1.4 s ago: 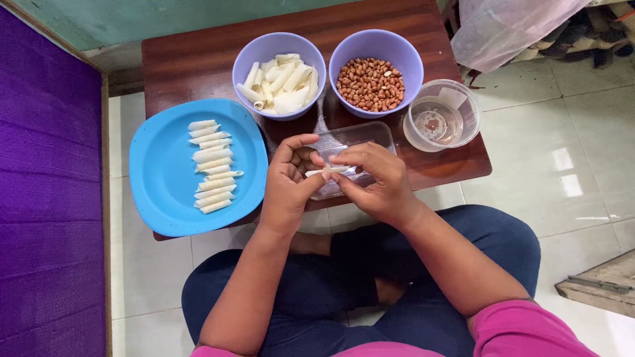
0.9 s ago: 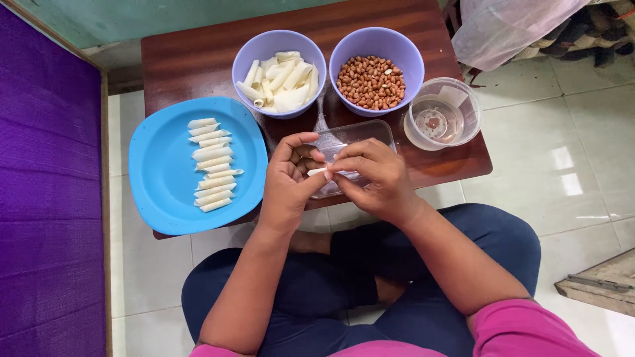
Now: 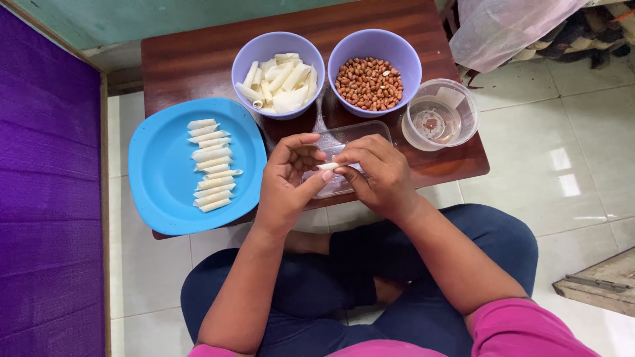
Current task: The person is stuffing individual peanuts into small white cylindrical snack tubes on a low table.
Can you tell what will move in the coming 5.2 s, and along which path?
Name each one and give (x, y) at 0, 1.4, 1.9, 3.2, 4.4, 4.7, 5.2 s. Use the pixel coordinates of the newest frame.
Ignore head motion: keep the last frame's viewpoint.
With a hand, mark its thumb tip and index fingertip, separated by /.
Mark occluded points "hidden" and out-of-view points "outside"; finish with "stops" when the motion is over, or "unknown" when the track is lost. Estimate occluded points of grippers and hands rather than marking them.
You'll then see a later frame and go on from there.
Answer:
left hand: (333, 176)/(317, 137) (340, 181)/(321, 138) (335, 178)/(324, 144) (335, 175)/(327, 155) (336, 177)/(322, 143) stops

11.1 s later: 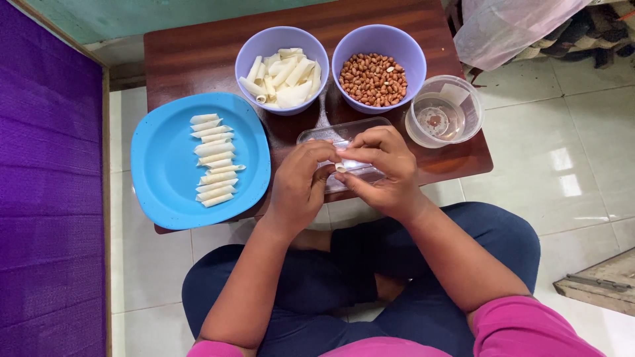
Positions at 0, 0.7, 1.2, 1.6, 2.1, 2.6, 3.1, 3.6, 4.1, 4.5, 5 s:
rolled white snack tube: (339, 167) (345, 178) (348, 182) (348, 183) (334, 166) (338, 163) (345, 166) (347, 167) (343, 168) stops
left hand: (339, 162)/(342, 159) (345, 171)/(346, 167) (349, 178)/(350, 175) (350, 179)/(349, 175) (337, 165)/(340, 164) (341, 171)/(337, 166) (347, 174)/(345, 154) (344, 169)/(344, 161) stops
right hand: (336, 169)/(339, 153) (339, 185)/(341, 174) (349, 196)/(350, 185) (350, 195)/(352, 188) (351, 175)/(361, 162) (341, 177)/(348, 165) (343, 166)/(347, 161) (345, 166)/(348, 164) (346, 181)/(352, 179) (347, 178)/(351, 174) (341, 171)/(344, 166)

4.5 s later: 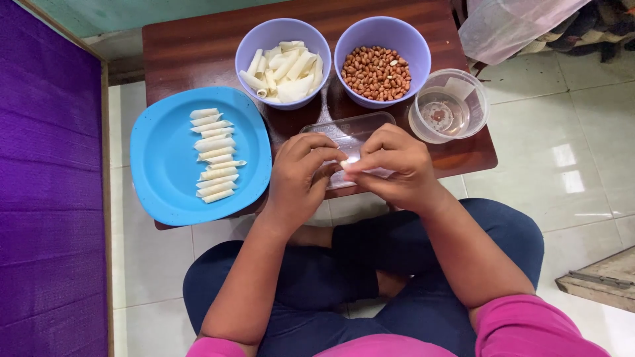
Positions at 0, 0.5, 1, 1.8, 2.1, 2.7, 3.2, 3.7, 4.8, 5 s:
rolled white snack tube: (343, 165) (340, 164) (341, 162) (339, 161) (335, 170) (221, 191) (216, 198) (222, 197) (218, 195) (225, 190)
left hand: (343, 162)/(346, 159) (343, 164)/(345, 157) (345, 166)/(345, 157) (340, 165)/(339, 156) (328, 179)/(331, 166) (198, 203)/(202, 199) (180, 209)/(185, 213) (187, 208)/(192, 213) (180, 207)/(183, 200) (189, 211)/(190, 196)
right hand: (347, 174)/(351, 171) (342, 167)/(345, 162) (347, 164)/(352, 164) (346, 162)/(345, 156) (339, 172)/(341, 169) (211, 198)/(213, 196) (205, 202)/(209, 204) (209, 202)/(219, 200) (212, 197)/(208, 193) (217, 203)/(207, 199)

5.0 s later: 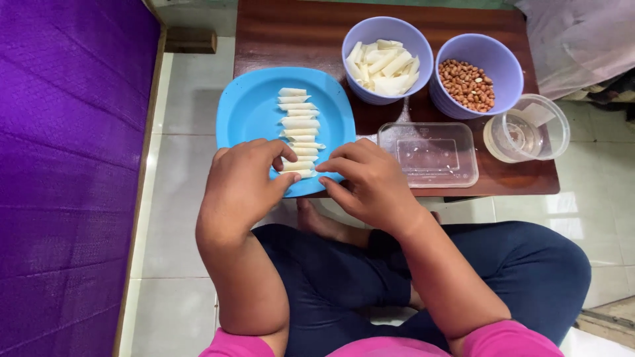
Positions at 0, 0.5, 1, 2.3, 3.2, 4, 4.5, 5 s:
thin white snack wrapper: hidden hidden hidden (462, 101) (507, 185) (465, 93) (458, 103) (447, 131)
reddish-brown peanut: hidden hidden hidden hidden hidden hidden (496, 89) (465, 107)
left hand: (290, 180)/(293, 166) (361, 187)/(363, 160) (406, 133)/(409, 88) (443, 105)/(461, 93) (506, 209)/(505, 172) (460, 115)/(477, 76) (452, 119)/(471, 91) (439, 129)/(454, 113)
right hand: (326, 175)/(321, 170) (403, 192)/(401, 179) (459, 157)/(459, 135) (464, 114)/(464, 87) (504, 207)/(516, 202) (462, 108)/(454, 107) (479, 92)/(476, 83) (455, 117)/(460, 107)

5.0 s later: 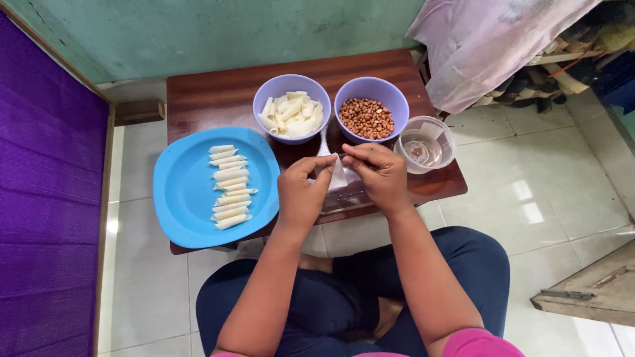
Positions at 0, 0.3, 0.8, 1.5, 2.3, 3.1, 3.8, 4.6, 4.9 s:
reddish-brown peanut: (352, 147) (339, 158) (340, 159) hidden hidden (339, 163) (338, 161) hidden hidden
left hand: (329, 172)/(336, 158) (329, 173)/(329, 154) (330, 172)/(332, 162) (326, 177)/(332, 164) (319, 180)/(327, 169) (331, 178)/(336, 168) (332, 175)/(335, 164) stops
right hand: (343, 159)/(343, 151) (342, 165)/(344, 156) (340, 166)/(343, 160) (352, 161)/(351, 154) (374, 190)/(367, 177) (337, 174)/(340, 166) (334, 166)/(343, 156) (333, 167)/(343, 152) (334, 168)/(342, 148)

